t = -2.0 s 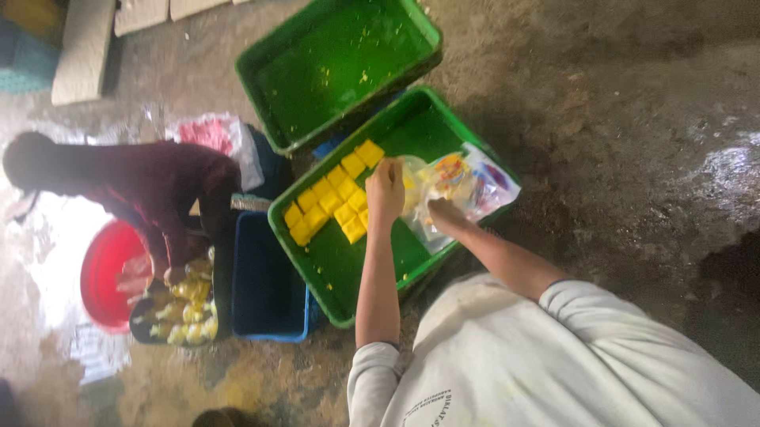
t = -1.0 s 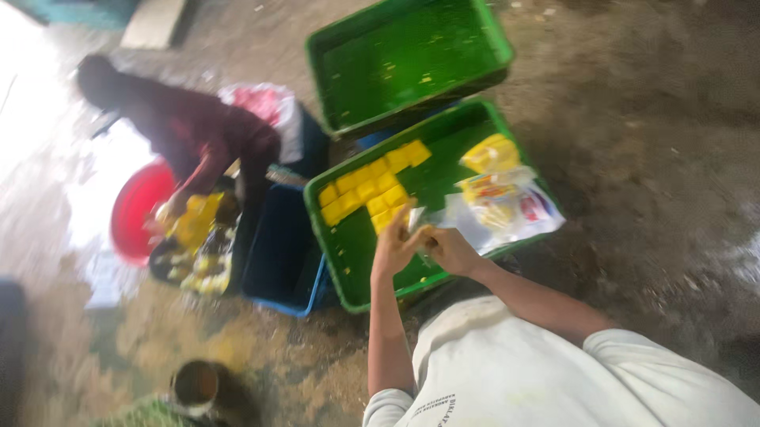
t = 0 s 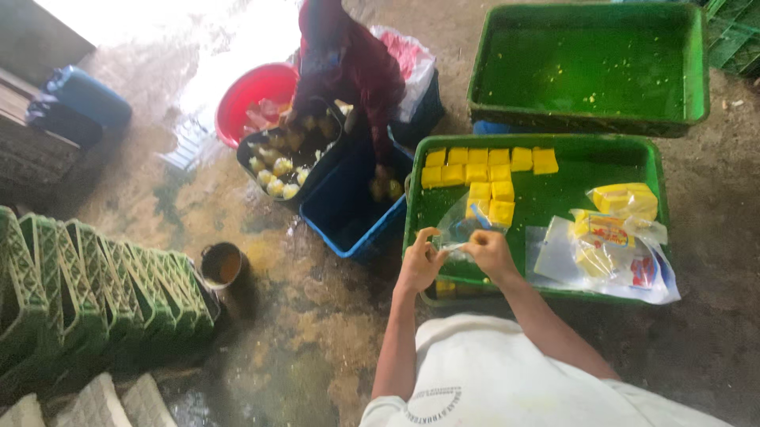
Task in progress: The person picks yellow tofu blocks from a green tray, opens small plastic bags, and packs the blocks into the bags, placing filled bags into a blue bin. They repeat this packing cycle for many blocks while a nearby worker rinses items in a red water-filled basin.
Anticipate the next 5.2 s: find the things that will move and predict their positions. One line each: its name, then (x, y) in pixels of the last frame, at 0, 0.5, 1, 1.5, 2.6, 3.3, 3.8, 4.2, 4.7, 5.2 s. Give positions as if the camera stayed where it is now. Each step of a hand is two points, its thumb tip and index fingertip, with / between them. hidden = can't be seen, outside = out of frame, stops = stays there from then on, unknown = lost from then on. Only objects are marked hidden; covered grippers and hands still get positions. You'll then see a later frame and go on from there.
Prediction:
small clear plastic bag: (460, 229) (467, 241) (460, 259) (485, 260) (380, 313) (359, 322) (454, 252) (491, 259) (490, 266) (482, 265)
stack of yellow tofu blocks: (501, 212) (501, 212) (501, 212) (501, 212) (499, 193) (461, 184) (513, 216) (516, 228) hidden hidden
stack of yellow tofu blocks: (473, 213) (473, 213) (473, 213) (473, 213) (473, 213) (473, 213) (523, 246) (533, 253) (530, 247) (521, 236)
left hand: (440, 253)/(432, 234) (457, 253)/(451, 228) (461, 245)/(457, 226) (467, 253)/(466, 234) (377, 318)/(366, 316) (354, 327)/(346, 325) (444, 260)/(434, 246) (487, 252)/(480, 252) (485, 256)/(482, 253) (484, 260)/(472, 245)
right hand: (464, 247)/(476, 254) (477, 243)/(477, 224) (475, 264)/(471, 237) (502, 265)/(500, 245) (486, 185)/(512, 180) (454, 179)/(470, 171) (503, 216)/(520, 196) (501, 232)/(498, 222) (480, 266)/(483, 256) (517, 245)/(522, 218)

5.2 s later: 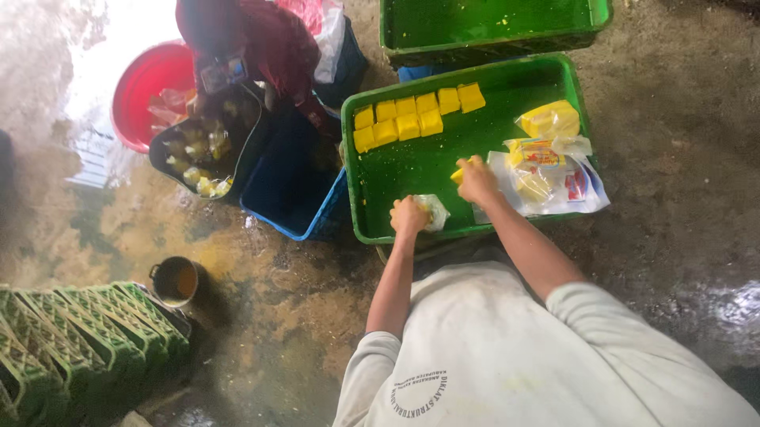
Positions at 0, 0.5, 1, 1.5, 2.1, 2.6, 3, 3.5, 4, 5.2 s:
small clear plastic bag: (430, 213) (419, 211) (418, 206) (420, 203) (420, 206) (418, 205) (420, 202) (416, 200) (457, 179) (492, 157)
stack of yellow tofu blocks: (460, 176) (436, 199) (420, 198) hidden hidden hidden hidden hidden hidden hidden
stack of yellow tofu blocks: (431, 122) (431, 122) (431, 122) (431, 122) (411, 111) (439, 167) (419, 198) hidden hidden hidden
left hand: (430, 208)/(417, 196) (418, 202)/(406, 195) (416, 188)/(406, 168) (429, 194)/(419, 179) (425, 215)/(422, 193) (406, 212)/(403, 203) (403, 195)/(403, 193) (428, 209)/(416, 176) (464, 172)/(465, 168) (505, 209)/(502, 172)
right hand: (458, 185)/(457, 157) (428, 199)/(425, 191) (416, 200)/(426, 181) (428, 189)/(426, 186) (388, 109)/(422, 85) (437, 158)/(425, 154) (415, 205)/(411, 192) (419, 202)/(417, 194) (499, 211)/(516, 205) (518, 201)/(511, 193)

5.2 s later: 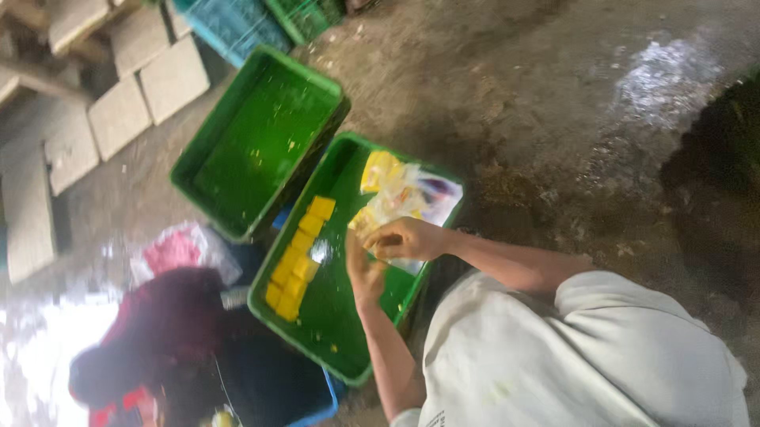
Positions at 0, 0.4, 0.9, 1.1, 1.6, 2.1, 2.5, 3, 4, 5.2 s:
small clear plastic bag: hidden (373, 289) (362, 307) (333, 311) (313, 341) (318, 339) (338, 311) (338, 286) (343, 291) (351, 291)
stack of yellow tofu blocks: (322, 208) (322, 208) (322, 208) (322, 208) (322, 208) (322, 208) (322, 208) (322, 208) (313, 208) (327, 227)
left hand: (387, 251)/(361, 230) (366, 284)/(364, 281) (360, 305)/(358, 302) (328, 325)/(321, 325) (323, 330)/(307, 337) (319, 331)/(292, 332) (331, 320)/(310, 316) (345, 287)/(332, 301) (348, 378)/(345, 378) (345, 299)/(339, 306)
right hand: (384, 241)/(376, 240) (378, 274)/(372, 267) (366, 299)/(370, 292) (356, 299)/(365, 295) (338, 328)/(321, 323) (338, 328)/(311, 324) (345, 291)/(328, 291) (341, 295)/(333, 291) (286, 217)/(287, 194) (316, 250)/(308, 239)

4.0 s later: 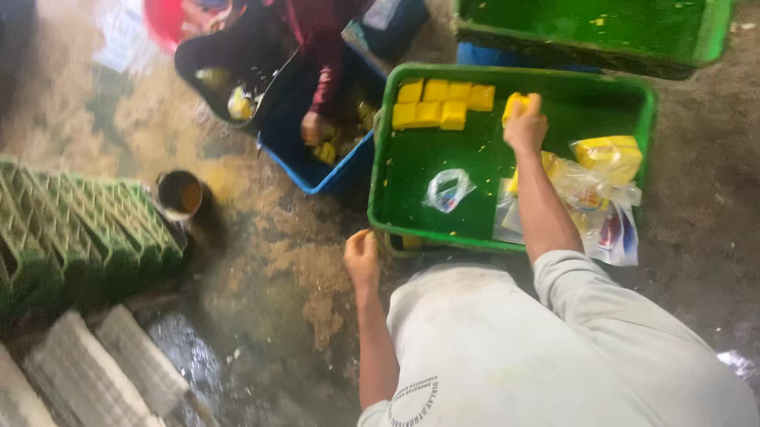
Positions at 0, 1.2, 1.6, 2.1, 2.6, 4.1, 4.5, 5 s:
small clear plastic bag: (448, 190) (449, 196) (445, 190) (447, 199) (437, 208) (438, 192) (439, 191) (431, 169)
stack of yellow tofu blocks: (515, 109) (504, 137) (435, 193) hidden hidden hidden hidden hidden
stack of yellow tofu blocks: (452, 115) (452, 115) (452, 115) (454, 111) (470, 90) hidden hidden hidden
green plastic tray: (511, 160) (511, 160) (511, 160) (511, 160) (511, 160) (511, 160) (501, 154) (498, 121)
left hand: (372, 230)/(368, 225) (439, 193)/(428, 190) (427, 188)/(426, 194) (446, 192)/(428, 172) (443, 203)/(415, 189) (453, 185)/(454, 184) (449, 185)/(439, 166) (425, 169)/(414, 155)
right hand: (505, 89)/(535, 76) (486, 146)/(490, 128) (420, 195)/(427, 180) (441, 102)/(464, 102) (462, 73)/(497, 67) (452, 194)/(459, 179) (436, 237)/(435, 222) (407, 238)/(388, 232)

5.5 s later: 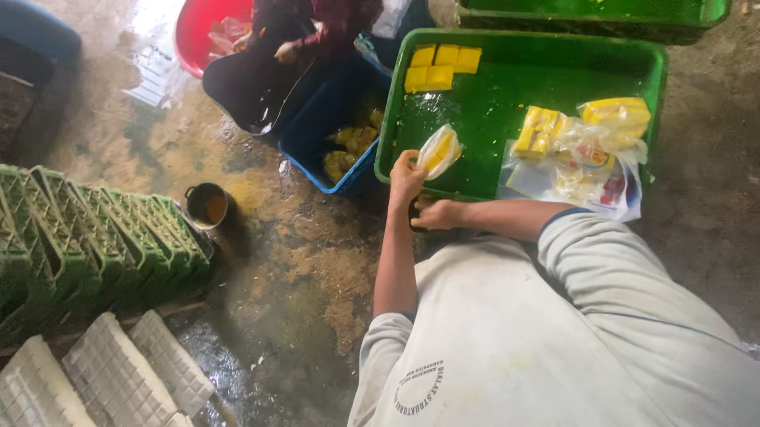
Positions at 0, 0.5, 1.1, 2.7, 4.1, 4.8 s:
clear bag filled with yellow tofu: (616, 116) (616, 116) (616, 116) (381, 92) (161, 14) (186, 16)
labelled bag filled with yellow tofu: (587, 160) (587, 160) (587, 160) (384, 111) (150, 33) (177, 23)
small clear plastic bag: (539, 132) (539, 132) (539, 132) (358, 99) (150, 22) (181, 14)
small clear plastic bag: (438, 152) (432, 163) (477, 186) (238, 243) hidden hidden
left hand: (429, 163)/(422, 149) (417, 144)/(420, 143) (476, 152)/(476, 156) (229, 229)/(231, 220) (40, 117)/(45, 119) (107, 101)/(114, 107)
right hand: (419, 228)/(409, 223) (436, 153)/(435, 135) (574, 192)/(623, 180) (381, 68)/(384, 48) (152, 18)/(154, 11) (172, 27)/(184, 24)

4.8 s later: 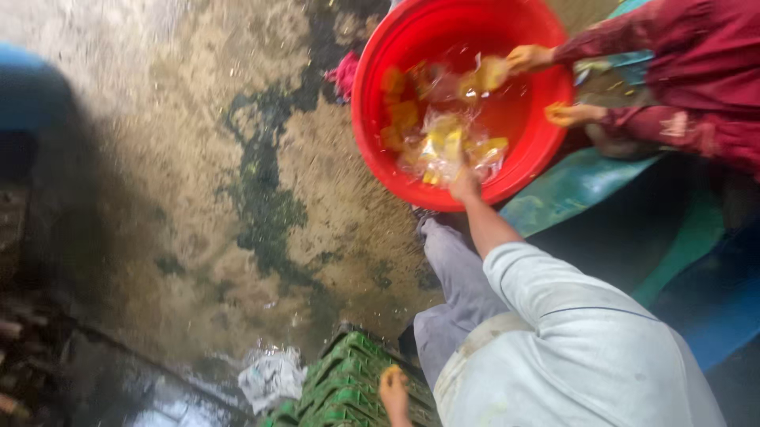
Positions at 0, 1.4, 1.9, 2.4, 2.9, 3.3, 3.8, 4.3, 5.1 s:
left hand: (392, 348)/(394, 344) outside outside outside outside outside outside outside outside
right hand: (433, 172)/(447, 159) outside outside outside outside outside outside outside outside

